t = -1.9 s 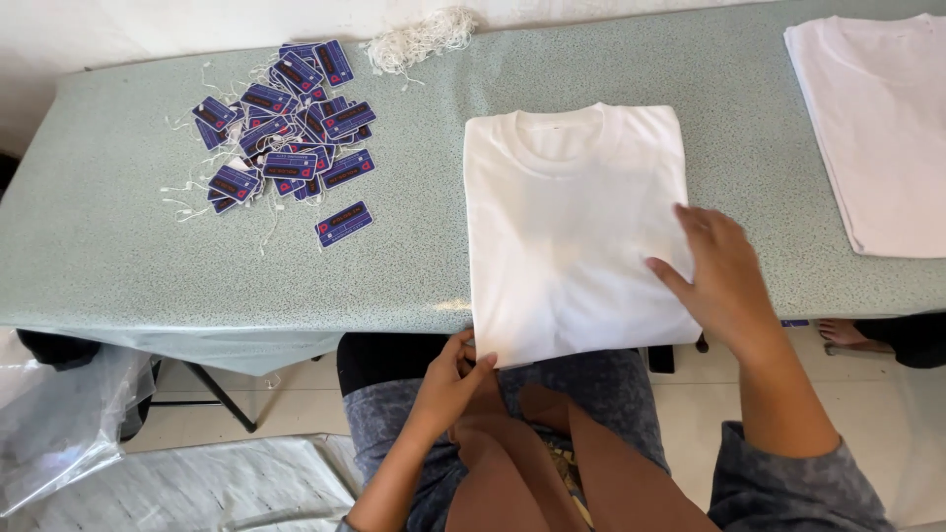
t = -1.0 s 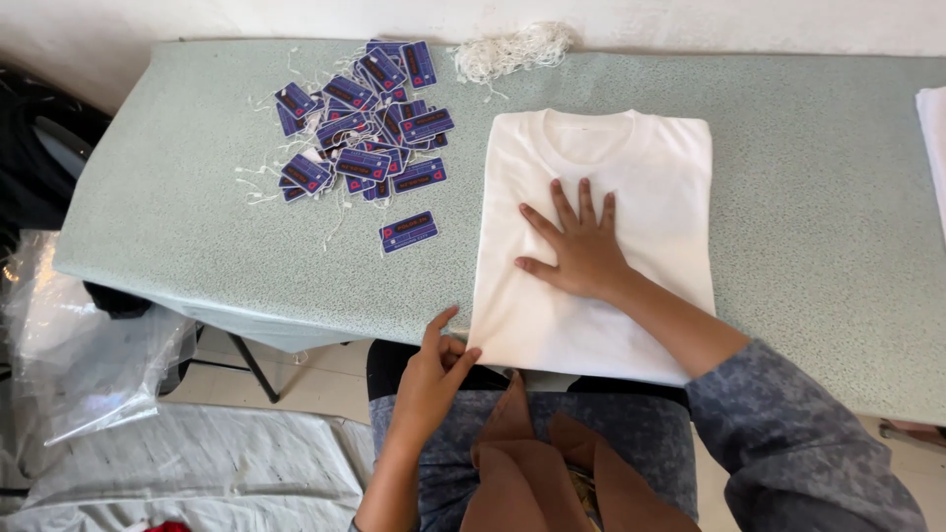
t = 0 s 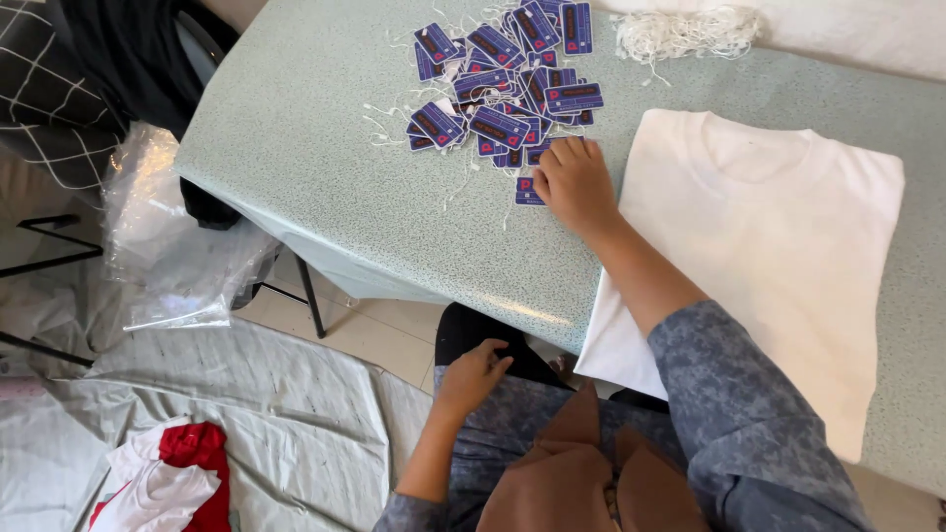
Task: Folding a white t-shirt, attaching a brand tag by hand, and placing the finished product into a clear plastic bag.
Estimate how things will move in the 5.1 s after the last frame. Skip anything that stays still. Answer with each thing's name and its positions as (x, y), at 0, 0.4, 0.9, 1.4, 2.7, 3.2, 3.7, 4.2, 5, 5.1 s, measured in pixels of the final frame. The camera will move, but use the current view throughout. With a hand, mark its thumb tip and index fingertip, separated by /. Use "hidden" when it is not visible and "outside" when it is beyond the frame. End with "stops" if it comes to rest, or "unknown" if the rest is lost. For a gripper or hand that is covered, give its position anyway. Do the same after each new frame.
blue brand tag with string: (544, 151) (544, 151) (544, 151) (561, 146) (618, 223) (597, 297) (559, 279) (594, 291) (599, 231) (595, 244)
blue brand tag with string: hidden hidden hidden hidden (599, 192) (618, 282) (582, 287) (545, 283) (470, 147) (470, 147)
left hand: (511, 362)/(506, 349) (527, 348)/(527, 344) (523, 348)/(525, 344) (523, 350)/(523, 347) (525, 375)/(529, 372) (597, 305)/(578, 280) (570, 285)/(544, 267) (513, 254)/(532, 267) (549, 206)/(558, 193) (555, 215)/(572, 204)
right hand: (534, 171)/(547, 175) (534, 181)/(512, 155) (531, 194)/(527, 146) (542, 170)/(536, 166) (725, 103)/(710, 100) (756, 139)/(738, 136) (566, 264)/(582, 263) (589, 269)/(624, 266) (612, 205)/(622, 220) (603, 214)/(615, 229)

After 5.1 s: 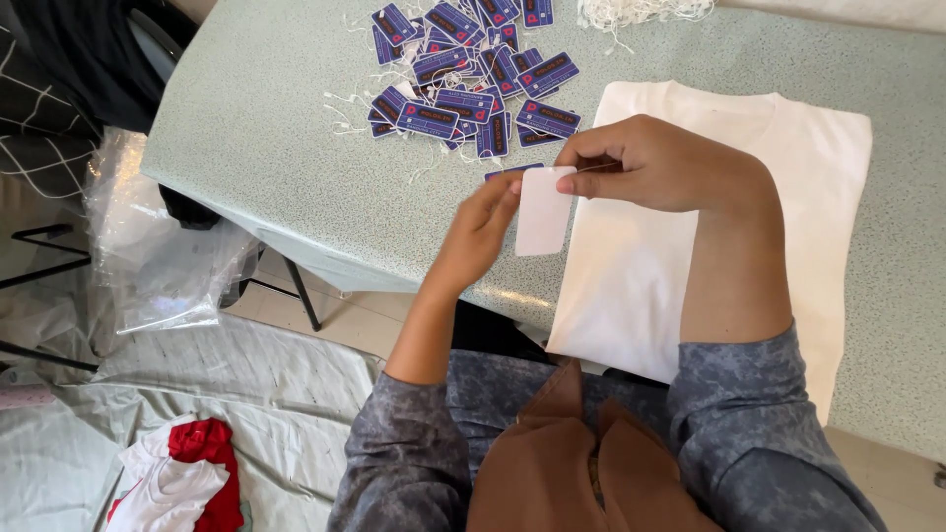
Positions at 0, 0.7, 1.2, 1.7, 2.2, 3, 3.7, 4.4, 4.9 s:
blue brand tag with string: hidden hidden hidden hidden hidden hidden (536, 120) (643, 328) (660, 329)
blue brand tag with string: (544, 210) (546, 242) (552, 248) (554, 268) (445, 205) (415, 194) stops
left hand: (518, 186)/(537, 174) (556, 241)/(552, 218) (561, 252)/(551, 224) (565, 276)/(531, 201) (459, 208)/(427, 176) (440, 183)/(387, 164) (421, 181)/(410, 172) (650, 311)/(659, 289) (665, 313)/(666, 264)
right hand: (558, 180)/(572, 194) (561, 193)/(547, 196) (563, 210)/(557, 215) (602, 154)/(597, 160) (539, 174)/(535, 171) (444, 148)/(456, 104) (568, 110)/(558, 103) (675, 315)/(669, 302) (707, 299)/(700, 276)

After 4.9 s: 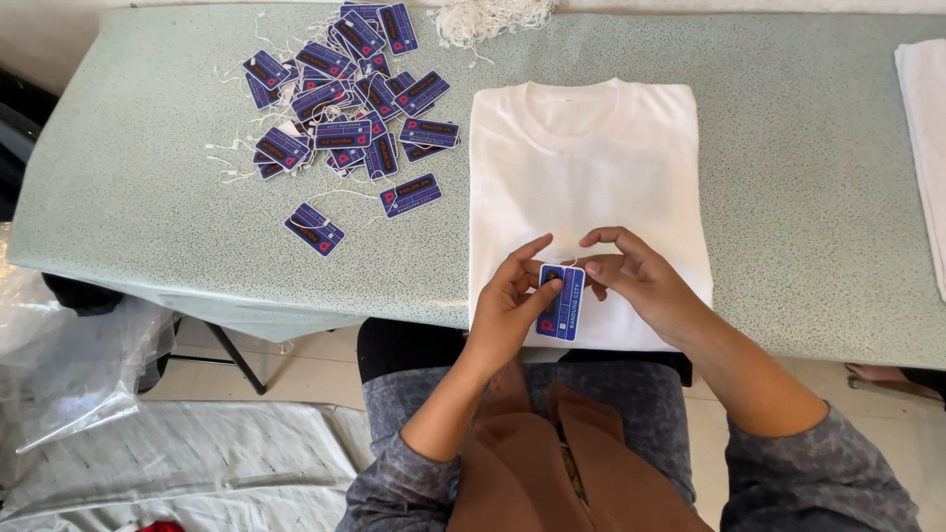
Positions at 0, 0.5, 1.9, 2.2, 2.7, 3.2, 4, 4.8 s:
blue brand tag with string: (560, 301) (574, 203) (566, 169) (564, 182) (563, 193) stops
left hand: (559, 285)/(550, 241) (572, 182)/(563, 144) (546, 108)/(543, 104) (544, 99)/(541, 93) (553, 108)/(556, 103) (552, 114)/(551, 112) (558, 112)/(557, 108) (553, 112)/(549, 109)
right hand: (592, 265)/(584, 246) (626, 106)/(614, 90) (570, 123)/(575, 113) (555, 157)/(568, 148) (581, 107)/(584, 99) (572, 111)/(578, 105) stops

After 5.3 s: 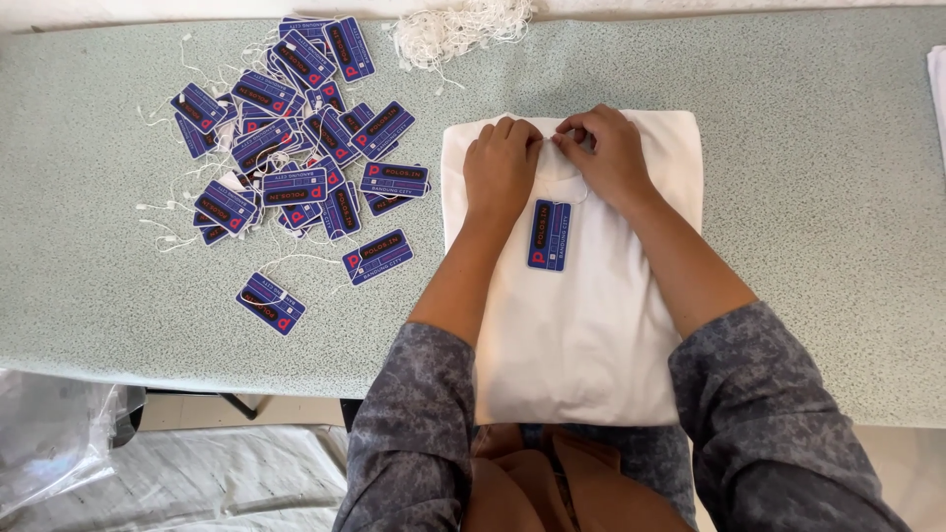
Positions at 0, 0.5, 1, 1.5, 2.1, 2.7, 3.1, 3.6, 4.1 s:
left hand: (535, 143)/(531, 140) (546, 141)/(539, 130) (542, 141)/(540, 133) (553, 144)/(550, 126) (560, 140)/(556, 127) (561, 143)/(566, 139) (560, 147)/(562, 140) stops
right hand: (555, 137)/(562, 133) (556, 136)/(563, 132) (569, 136)/(566, 129) (567, 143)/(572, 137) (590, 154)/(598, 150) (580, 174)/(582, 159) (574, 151)/(573, 143) (579, 141)/(577, 132) (572, 142)/(571, 133)

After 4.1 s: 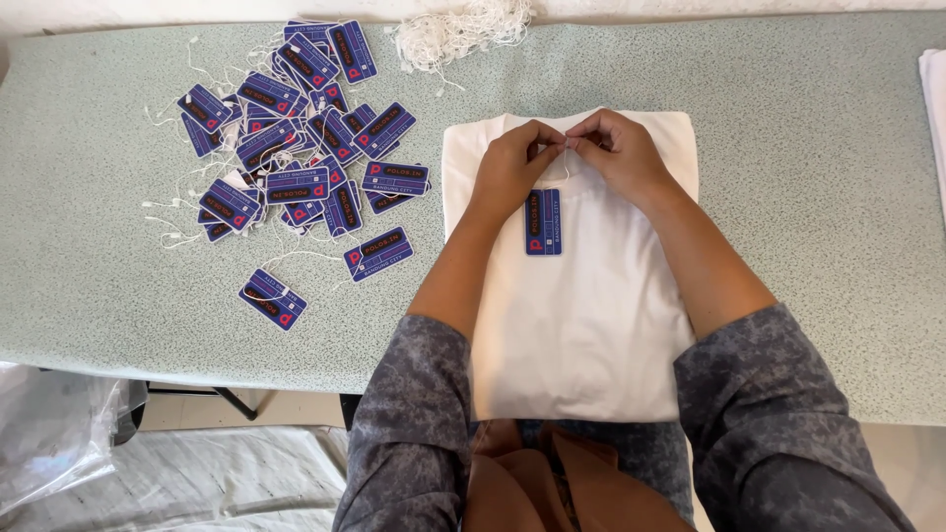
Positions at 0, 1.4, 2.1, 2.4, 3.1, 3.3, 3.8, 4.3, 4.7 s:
folded white t-shirt: (573, 263) (573, 263) (573, 261) (596, 239) (613, 225) (607, 216) (606, 216) (625, 220) (628, 192)
blue brand tag with string: (542, 222) (573, 237) (613, 233) stops
left hand: (556, 151)/(558, 145) (555, 166)/(543, 171) (541, 169)/(500, 134) (535, 139)/(498, 103) (600, 310)/(572, 243) (611, 288)/(562, 231) (589, 303)/(556, 245) (576, 360)/(562, 295) (535, 336)/(522, 273)
right hand: (571, 143)/(570, 133) (573, 147)/(574, 139) (598, 173)/(611, 143) (624, 154)/(638, 116) (707, 299)/(738, 254) (704, 286)/(742, 246) (685, 299)/(713, 253) (641, 324)/(666, 277) (698, 302)/(744, 254)

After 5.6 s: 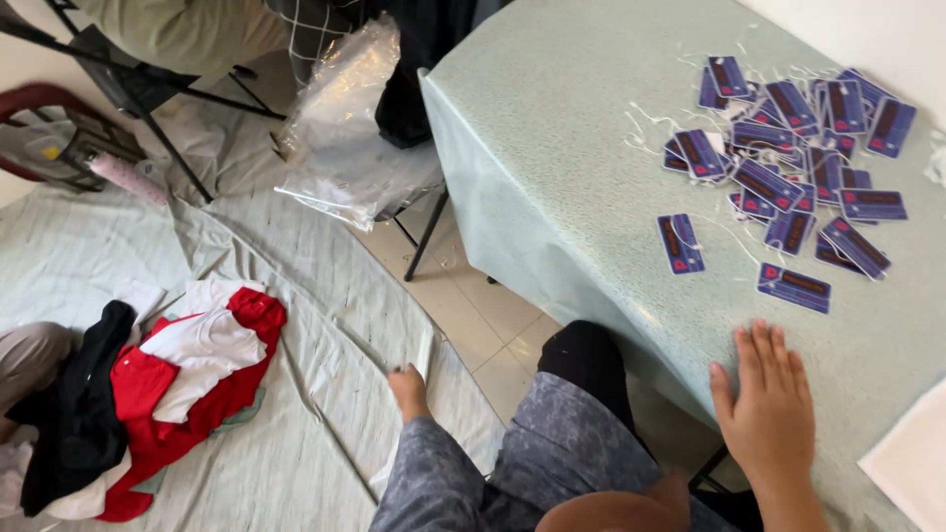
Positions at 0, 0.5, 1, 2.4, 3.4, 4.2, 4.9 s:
clear plastic bag: (347, 133) (344, 126) (346, 122) outside (886, 359) outside (899, 174)
left hand: (406, 360)/(397, 365) (358, 214)/(354, 207) (352, 189)/(347, 188) (848, 457)/(898, 423) (830, 458)/(852, 404) (749, 469)/(758, 458) (697, 357)/(710, 302)
right hand: (716, 372)/(741, 331) (735, 373)/(756, 336) (729, 369)/(750, 334) outside outside outside (781, 348)/(748, 331)

